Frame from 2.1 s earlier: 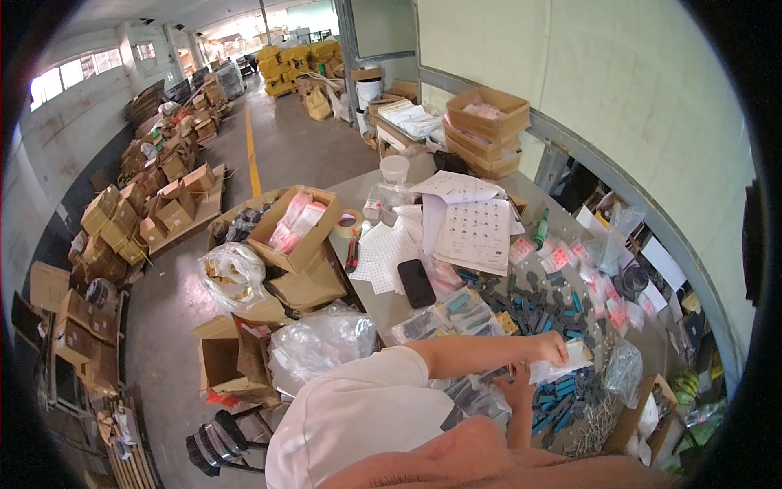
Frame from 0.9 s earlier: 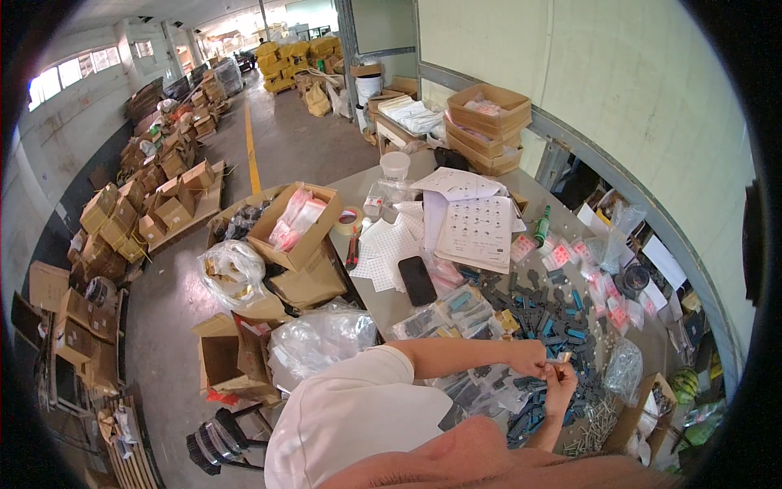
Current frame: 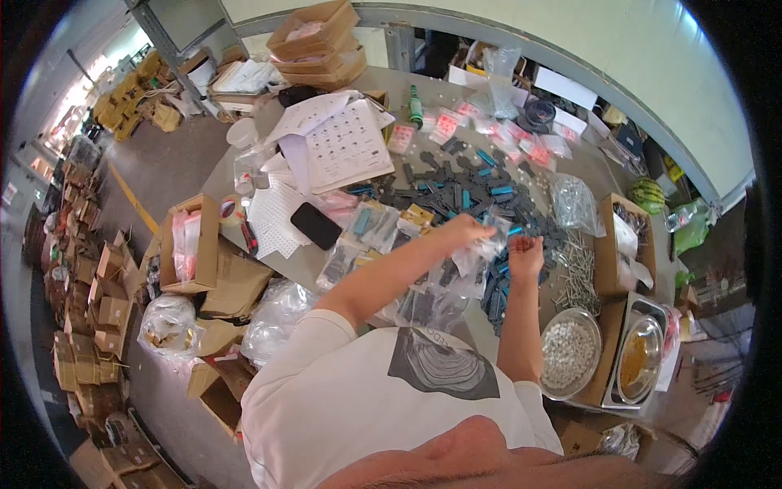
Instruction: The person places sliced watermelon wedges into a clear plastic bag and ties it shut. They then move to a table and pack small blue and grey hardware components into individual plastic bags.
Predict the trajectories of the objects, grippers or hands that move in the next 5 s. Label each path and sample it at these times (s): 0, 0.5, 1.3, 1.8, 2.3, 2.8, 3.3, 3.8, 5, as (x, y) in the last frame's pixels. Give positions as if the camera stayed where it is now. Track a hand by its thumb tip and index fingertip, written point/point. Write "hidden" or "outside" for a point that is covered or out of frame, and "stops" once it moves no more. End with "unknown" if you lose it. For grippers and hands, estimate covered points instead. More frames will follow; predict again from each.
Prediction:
bunch of white plastic bags with gold headers: (484, 242) (485, 231) (490, 221) (494, 232) (482, 235) (504, 243) (509, 227) (482, 241) (441, 189)
clear packet with grey and blue parts: hidden (473, 267) (465, 269) (463, 272) (467, 280) (482, 276) (508, 244) (510, 232) hidden
left hand: (495, 229)/(486, 240) (493, 229)/(486, 233) (487, 229)/(482, 226) (483, 235)/(483, 238) (479, 240)/(489, 237) (497, 261)/(476, 259) (505, 249)/(492, 249) (485, 241)/(489, 244) (429, 210)/(441, 208)
right hand: (541, 237)/(531, 238) (469, 250)/(466, 241) (493, 241)/(488, 242) (492, 238)/(482, 252) (500, 239)/(489, 253) (512, 236)/(507, 240) (525, 230)/(520, 236) (535, 240)/(525, 236) (430, 244)/(435, 235)

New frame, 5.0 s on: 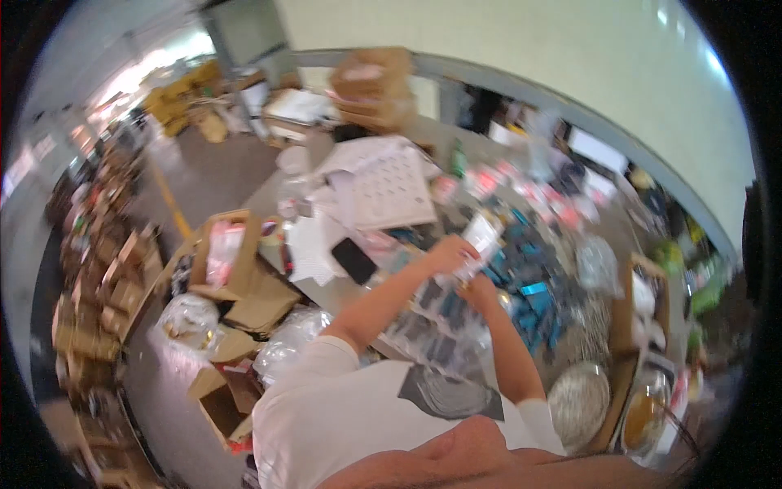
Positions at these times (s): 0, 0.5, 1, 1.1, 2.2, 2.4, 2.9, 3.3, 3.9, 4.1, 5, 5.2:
bunch of white plastic bags with gold headers: (478, 242) (501, 270) (503, 277) (501, 273) (502, 297) (508, 292) (476, 250) (472, 267) (453, 282) (447, 283) (458, 285) (458, 287)
clear packet with grey parts: (457, 302) (478, 307) (488, 315) (489, 312) (527, 294) hidden hidden hidden hidden hidden hidden hidden
left hand: (464, 260)/(475, 259) (495, 291)/(485, 289) (503, 297)/(490, 295) (502, 294)/(489, 293) (513, 291)/(511, 286) (515, 289)/(525, 278) (476, 262)/(486, 264) (464, 283)/(479, 280) (453, 298)/(463, 291) (449, 301)/(453, 291) (466, 306)/(476, 299) (461, 304)/(471, 296)
right hand: (460, 292)/(466, 285) (502, 282)/(503, 281) (507, 280)/(511, 285) (506, 279)/(510, 283) (525, 298)/(525, 298) (494, 294)/(496, 290) (489, 292)/(491, 287) (469, 308)/(472, 293) (392, 226)/(366, 181) (423, 228)/(409, 196) (472, 285)/(477, 275) (468, 287)/(475, 284)

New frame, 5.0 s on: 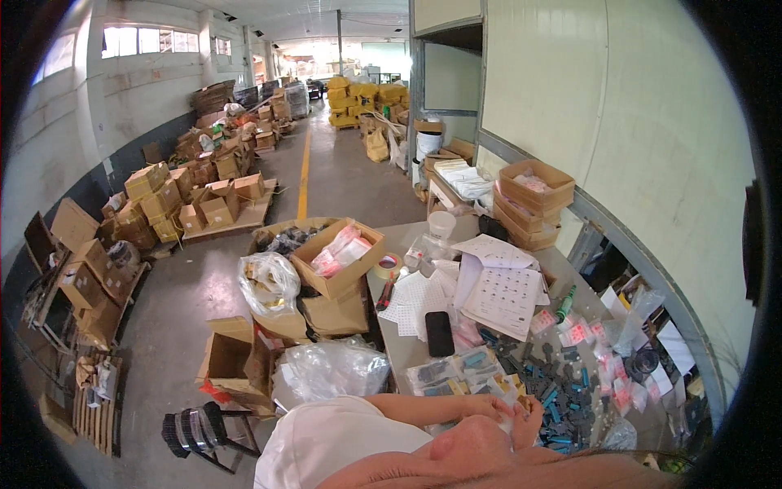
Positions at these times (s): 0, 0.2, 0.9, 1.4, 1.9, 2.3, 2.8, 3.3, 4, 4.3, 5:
bunch of white plastic bags with gold headers: (508, 401) (509, 402) (509, 418) (504, 428) (499, 398) (485, 384) (530, 402) (544, 405) (532, 418) (541, 403) (512, 380)
clear packet with blue parts: hidden hidden hidden hidden hidden (480, 424) (504, 426) (522, 435) hidden hidden hidden
left hand: (504, 420)/(514, 420) (503, 416)/(513, 415) (501, 428)/(514, 423) (504, 431)/(515, 429) (500, 400)/(508, 398) (491, 384)/(495, 382) (524, 421)/(510, 415) (544, 422)/(529, 423) (539, 420)/(541, 419) (542, 403)/(567, 384) (508, 378)/(532, 365)
right hand: (517, 408)/(526, 402) (514, 407)/(520, 408) (538, 405)/(548, 400) (533, 415)/(526, 414) (502, 419)/(518, 409) (508, 418)/(511, 419) (531, 412)/(535, 414) (555, 432)/(551, 432) (534, 427)/(535, 423) (490, 389)/(503, 380) (489, 414)/(494, 413)

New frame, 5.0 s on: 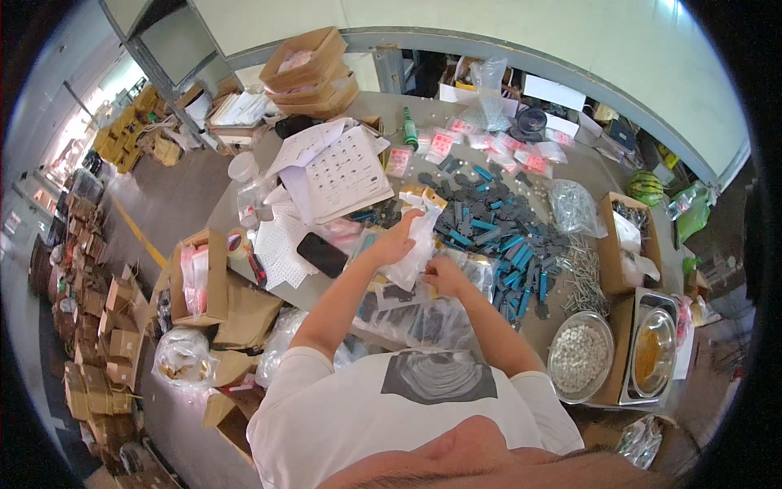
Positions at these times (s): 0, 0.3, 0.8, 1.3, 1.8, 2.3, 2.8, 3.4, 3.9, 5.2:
bunch of white plastic bags with gold headers: (414, 240) (433, 257) (468, 237) (466, 234) (492, 237) (471, 264) (488, 248) (441, 230) (450, 227) (465, 238)
clear packet with dark grey parts: (404, 292) (437, 279) (460, 284) (456, 279) (485, 281) (494, 244) hidden hidden hidden hidden
clear packet with grey parts: hidden hidden hidden hidden hidden hidden hidden hidden (436, 277) (486, 265)
left hand: (410, 241)/(419, 213) (430, 261)/(443, 247) (460, 261)/(460, 260) (470, 261)/(460, 259) (492, 254)/(482, 255) (480, 257)/(471, 259) (481, 247)/(500, 222) (444, 224)/(450, 222) (460, 228)/(453, 244) (487, 250)/(473, 257)
right hand: (427, 279)/(431, 274) (450, 264)/(452, 260) (472, 261)/(471, 262) (477, 253)/(479, 251) (502, 234)/(499, 231) (524, 234)/(516, 232) (450, 264)/(452, 262) (453, 262)/(454, 258) (457, 260)/(456, 245) (504, 231)/(505, 233)

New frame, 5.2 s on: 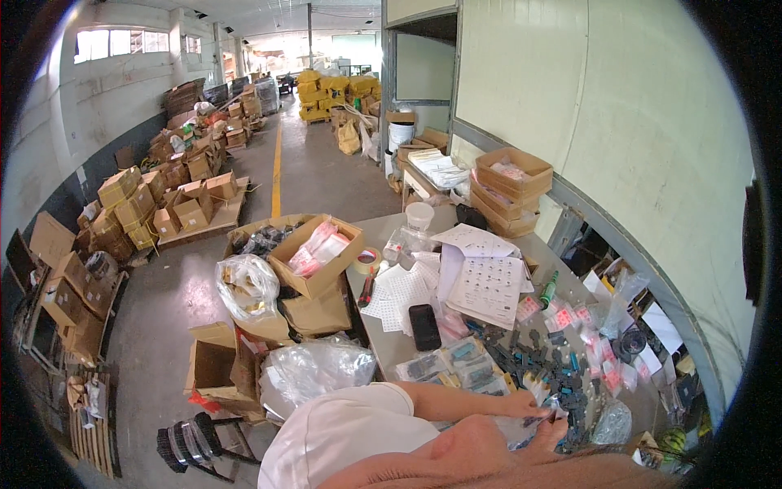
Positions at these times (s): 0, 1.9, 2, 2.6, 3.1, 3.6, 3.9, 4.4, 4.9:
bunch of white plastic bags with gold headers: (533, 396) (504, 379) (512, 385) (517, 395) (525, 399) (516, 431) (522, 429) (517, 434) (501, 439)
clear packet with grey and blue parts: hidden hidden (496, 423) (500, 428) (515, 424) (547, 429) (545, 430) hidden hidden
left hand: (540, 415)/(525, 414) (494, 397)/(490, 394) (503, 407)/(493, 403) (508, 416)/(495, 412) (528, 405)/(511, 411) (543, 424)/(531, 428) (544, 424)/(536, 428) (531, 435)/(526, 434) (521, 440)/(509, 436)
right hand: (555, 413)/(554, 415) (508, 409)/(520, 403) (512, 403)/(523, 402) (516, 408)/(520, 412) (564, 427)/(559, 423) (560, 424)/(567, 423) (560, 427)/(559, 425) (558, 428)/(553, 431) (530, 431)/(530, 430)

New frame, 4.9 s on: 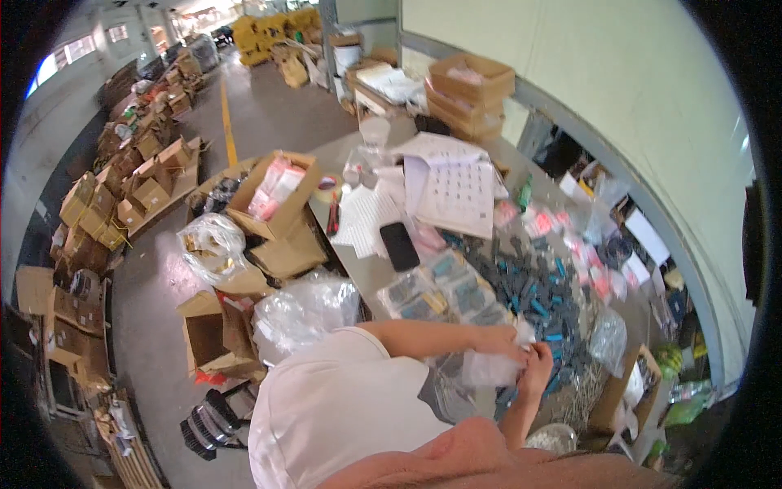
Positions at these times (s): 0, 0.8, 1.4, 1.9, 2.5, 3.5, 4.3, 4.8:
bunch of white plastic bags with gold headers: (500, 359) (352, 303) (225, 289) (226, 245) hidden hidden hidden hidden
left hand: (520, 359)/(507, 355) (359, 325)/(361, 311) (236, 299)/(238, 296) (223, 240)/(220, 241) (224, 223)/(225, 232) (103, 253)/(108, 229) (78, 305)/(80, 303) (291, 336)/(297, 323)
right hand: (528, 348)/(528, 347) (432, 313)/(433, 305) (344, 325)/(346, 320) (239, 247)/(245, 242) (233, 261)/(236, 256) (292, 296)/(297, 295) (266, 298)/(270, 292) (374, 316)/(381, 307)

